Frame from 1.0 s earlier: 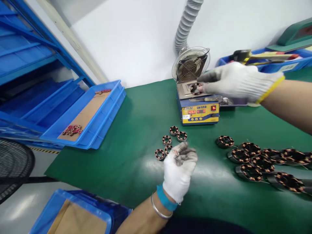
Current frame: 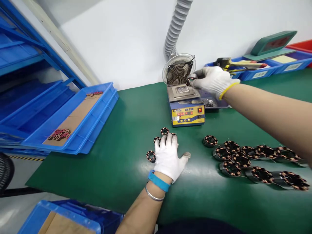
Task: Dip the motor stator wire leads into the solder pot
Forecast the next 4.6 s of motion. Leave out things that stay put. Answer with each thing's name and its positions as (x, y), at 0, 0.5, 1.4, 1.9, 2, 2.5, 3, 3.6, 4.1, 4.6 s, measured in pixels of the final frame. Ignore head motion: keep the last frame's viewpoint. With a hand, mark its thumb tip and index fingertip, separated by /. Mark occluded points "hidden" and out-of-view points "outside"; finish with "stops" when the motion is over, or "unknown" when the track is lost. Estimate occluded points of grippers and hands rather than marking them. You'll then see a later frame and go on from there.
copper-wound motor stator: (192, 79) (186, 82) (187, 80) (214, 105) (227, 120) (244, 141) stops
copper-wound motor stator: (172, 136) (178, 148) (179, 156) (178, 155) (180, 156) (180, 158) (182, 162) (186, 159) (192, 155) (193, 111)
left hand: (185, 151)/(175, 136) (191, 160)/(183, 152) (188, 162)/(182, 159) (182, 157)/(181, 156) (184, 157)/(183, 156) (193, 160)/(181, 147) (190, 167)/(183, 147) (188, 167)/(188, 151) (182, 153)/(178, 157) (181, 156)/(180, 163)
right hand: (190, 84)/(193, 80) (184, 84)/(186, 79) (185, 83)/(187, 78) (215, 104)/(212, 104) (227, 118)/(219, 120) (202, 156)/(194, 139) (189, 160)/(183, 151) (187, 163)/(184, 147) (191, 160)/(189, 144) (192, 113)/(196, 104)

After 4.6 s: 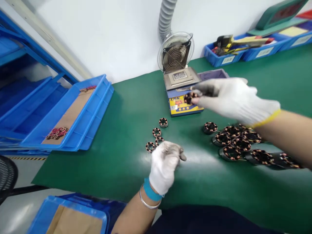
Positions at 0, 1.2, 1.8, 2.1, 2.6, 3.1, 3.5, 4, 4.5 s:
copper-wound motor stator: (192, 98) (180, 83) (178, 136) (187, 60) (181, 55) (191, 60) (201, 65) (186, 69) (187, 63)
copper-wound motor stator: (156, 132) (156, 132) (156, 132) (156, 132) (156, 132) (156, 132) (156, 132) (157, 132) (166, 134)
left hand: (179, 144)/(180, 152) (189, 143)/(176, 133) (184, 140)/(173, 132) (193, 145)/(179, 135) (194, 149)/(182, 137) (193, 147)/(182, 137) (193, 152)/(184, 136) (177, 145)/(163, 131) (181, 147)/(175, 142)
right hand: (190, 99)/(195, 90) (178, 84)/(185, 76) (176, 135)/(172, 131) (187, 70)/(183, 55) (184, 65)/(180, 65) unknown

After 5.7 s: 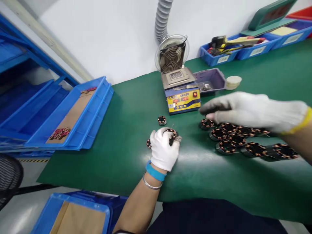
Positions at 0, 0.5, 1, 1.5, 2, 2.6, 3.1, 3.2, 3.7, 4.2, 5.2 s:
copper-wound motor stator: (171, 136) (185, 151) (178, 139) (182, 134) (184, 132) (185, 55) (174, 64) (174, 64) (168, 90) (167, 130) (178, 62)
copper-wound motor stator: (162, 120) (162, 120) (162, 120) (162, 120) (162, 120) (162, 120) (162, 120) (162, 120) (162, 120) (162, 120) (167, 131)
left hand: (176, 137)/(174, 137) (193, 159)/(187, 128) (179, 145)/(176, 128) (156, 131)/(163, 136) (160, 138)/(168, 145) (192, 149)/(187, 145) (194, 149)/(188, 143) (194, 149)/(188, 142) (178, 133)/(171, 128) (168, 130)/(167, 126) (180, 135)/(173, 135)
right hand: (203, 117)/(199, 110) (182, 150)/(173, 146) (178, 142)/(172, 128) (181, 138)/(177, 124) (181, 136)/(178, 122) (180, 58)/(193, 52) (172, 68)/(181, 63) (172, 67)/(182, 63) (167, 92)/(169, 80) (166, 128)/(177, 131) (175, 68)/(181, 64)

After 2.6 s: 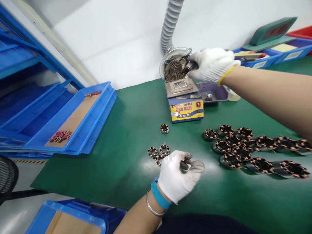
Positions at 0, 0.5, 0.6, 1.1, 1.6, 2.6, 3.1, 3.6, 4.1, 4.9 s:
copper-wound motor stator: (191, 68) (179, 75) (179, 75) (172, 101) (172, 144) (183, 73) (184, 72) (183, 65) (183, 66) (258, 132)
copper-wound motor stator: (164, 129) (164, 129) (164, 129) (164, 129) (164, 129) (170, 140) (171, 143) (172, 143) (172, 144) (174, 144)
left hand: (197, 163)/(191, 158) (199, 163)/(193, 156) (199, 163)/(193, 155) (183, 145)/(175, 138) (173, 141)/(171, 136) (184, 146)/(176, 145) (178, 143)/(175, 143) (179, 145)/(176, 143) (180, 145)/(175, 142) (177, 147)/(174, 145)
right hand: (185, 70)/(198, 64) (177, 78)/(186, 74) (177, 78)/(187, 74) (172, 101)/(174, 90) (171, 140)/(182, 142) (179, 78)/(186, 74) (181, 76)/(187, 72) (184, 75)/(184, 70) (185, 73)/(187, 63) unknown

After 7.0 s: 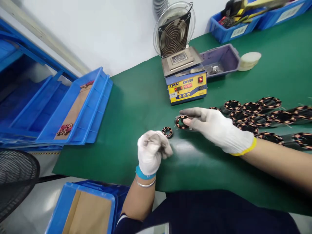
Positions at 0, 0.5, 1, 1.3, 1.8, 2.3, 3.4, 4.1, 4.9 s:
copper-wound motor stator: (183, 122) (182, 121) (182, 123) (183, 120) (189, 100) (180, 39) (157, 123) (188, 40) (187, 46)
left hand: (161, 129)/(165, 141) (191, 136)/(186, 133) (188, 130)/(183, 139) (158, 127)/(165, 137) (158, 133)/(168, 139) (191, 135)/(188, 141) (171, 122)/(161, 118) (186, 135)/(178, 123) (190, 137)/(181, 124)
right hand: (178, 120)/(177, 113) (181, 116)/(175, 112) (179, 123)/(177, 110) (180, 123)/(180, 108) (185, 103)/(189, 86) (178, 55)/(179, 35) (163, 119)/(160, 113) (189, 48)/(192, 39) (184, 54)/(189, 45)

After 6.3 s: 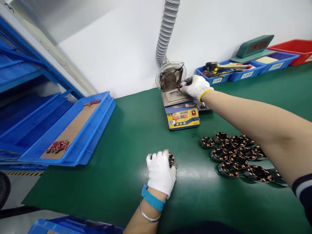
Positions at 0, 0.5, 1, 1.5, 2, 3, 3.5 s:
copper-wound motor stator: (182, 86) (199, 88) (239, 131) stops
copper-wound motor stator: (170, 160) (172, 160) (176, 163) (173, 159) (177, 162) (180, 150) (182, 146)
left hand: (171, 162)/(169, 151) (173, 162)/(171, 154) (188, 164)/(173, 153) (180, 165)/(172, 146) (184, 165)/(176, 147) (193, 173)/(186, 179) (197, 182)/(196, 188)
right hand: (181, 90)/(184, 84) (203, 88)/(201, 90) (238, 125)/(230, 123) (175, 166)/(168, 149) (176, 164)/(171, 154) (180, 153)/(178, 141) (182, 152)/(181, 138)

